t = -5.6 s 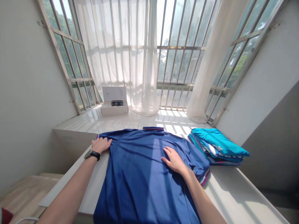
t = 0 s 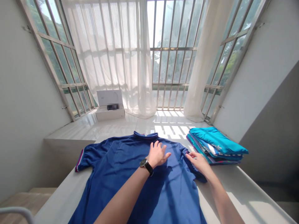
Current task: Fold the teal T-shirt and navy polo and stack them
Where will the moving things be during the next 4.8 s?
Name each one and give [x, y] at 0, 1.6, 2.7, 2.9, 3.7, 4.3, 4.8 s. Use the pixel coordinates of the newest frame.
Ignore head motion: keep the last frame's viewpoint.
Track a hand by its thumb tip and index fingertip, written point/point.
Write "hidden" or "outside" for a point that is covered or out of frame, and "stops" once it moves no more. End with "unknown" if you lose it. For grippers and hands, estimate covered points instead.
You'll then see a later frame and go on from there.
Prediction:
navy polo shirt: [140, 184] [145, 170] [135, 172] [131, 172] stops
left hand: [169, 153]/[165, 147] [152, 142]/[152, 140] [165, 147]/[164, 143] [161, 144]/[159, 142] [164, 144]/[164, 143] [158, 141]/[159, 142] [159, 144]/[158, 146]
right hand: [186, 154]/[188, 159] [207, 138]/[209, 135] [181, 140]/[180, 140] unknown

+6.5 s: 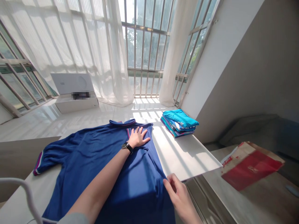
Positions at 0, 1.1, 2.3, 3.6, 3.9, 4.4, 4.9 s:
navy polo shirt: [112, 174] [111, 183] [111, 183] [135, 164] [132, 165] stops
left hand: [150, 138]/[147, 130] [160, 166]/[156, 160] [113, 162]/[115, 155] [122, 152]/[118, 143] [122, 154]/[119, 144] [89, 147]/[88, 141] [79, 150]/[82, 146]

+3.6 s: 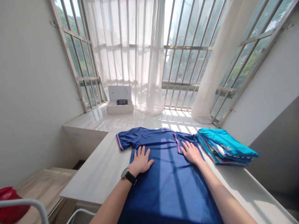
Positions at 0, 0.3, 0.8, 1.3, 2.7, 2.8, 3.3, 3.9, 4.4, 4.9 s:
navy polo shirt: [166, 177] [164, 178] [164, 178] [162, 176] [167, 168] [168, 165] [167, 163] [167, 166] stops
left hand: [153, 160]/[149, 149] [152, 161]/[149, 150] [128, 146]/[127, 140] [119, 146]/[121, 143] [146, 138]/[152, 133] [150, 136]/[152, 134] [150, 120]/[150, 122] [146, 142]/[143, 139] [149, 151]/[147, 146] [145, 146]/[146, 144]
right hand: [181, 147]/[182, 142] [181, 148]/[182, 142] [174, 143]/[171, 144] [152, 144]/[149, 146] [155, 144]/[155, 140] [155, 145]/[154, 141] [157, 141]/[157, 136] [157, 145]/[155, 142] [158, 145]/[155, 143] [156, 143]/[153, 146]

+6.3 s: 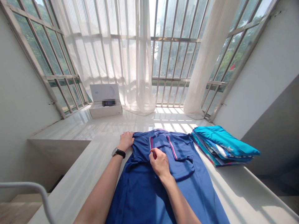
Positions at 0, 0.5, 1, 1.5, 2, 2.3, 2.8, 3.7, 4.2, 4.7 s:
left hand: [133, 138]/[134, 135] [134, 133]/[136, 134] [136, 138]/[137, 136] [139, 141]/[139, 140] [137, 158]/[133, 153] [137, 163]/[134, 155] [121, 161]/[127, 155] [150, 151]/[147, 146] [151, 157]/[146, 147] [149, 166]/[147, 152]
right hand: [152, 152]/[149, 153] [151, 150]/[148, 151] [152, 151]/[151, 155] [153, 152]/[151, 155] [154, 152]/[153, 154] [154, 153]/[153, 154] [152, 153]/[153, 151] [157, 151]/[156, 150] [156, 152]/[155, 152] [156, 153]/[154, 153]

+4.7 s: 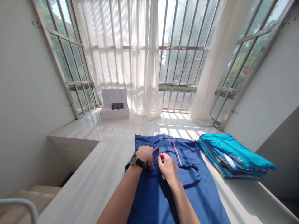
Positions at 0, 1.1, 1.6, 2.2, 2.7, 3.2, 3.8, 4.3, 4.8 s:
navy polo shirt: [170, 184] [169, 184] [168, 183] [167, 183] [167, 183] [167, 182] [167, 183] [166, 189] [166, 189]
left hand: [153, 170]/[152, 156] [157, 153]/[156, 146] [155, 152]/[156, 146] [159, 156]/[156, 154] [158, 154]/[154, 150] [152, 147]/[152, 146] [157, 152]/[158, 149] [157, 156]/[156, 146] [156, 151]/[153, 143]

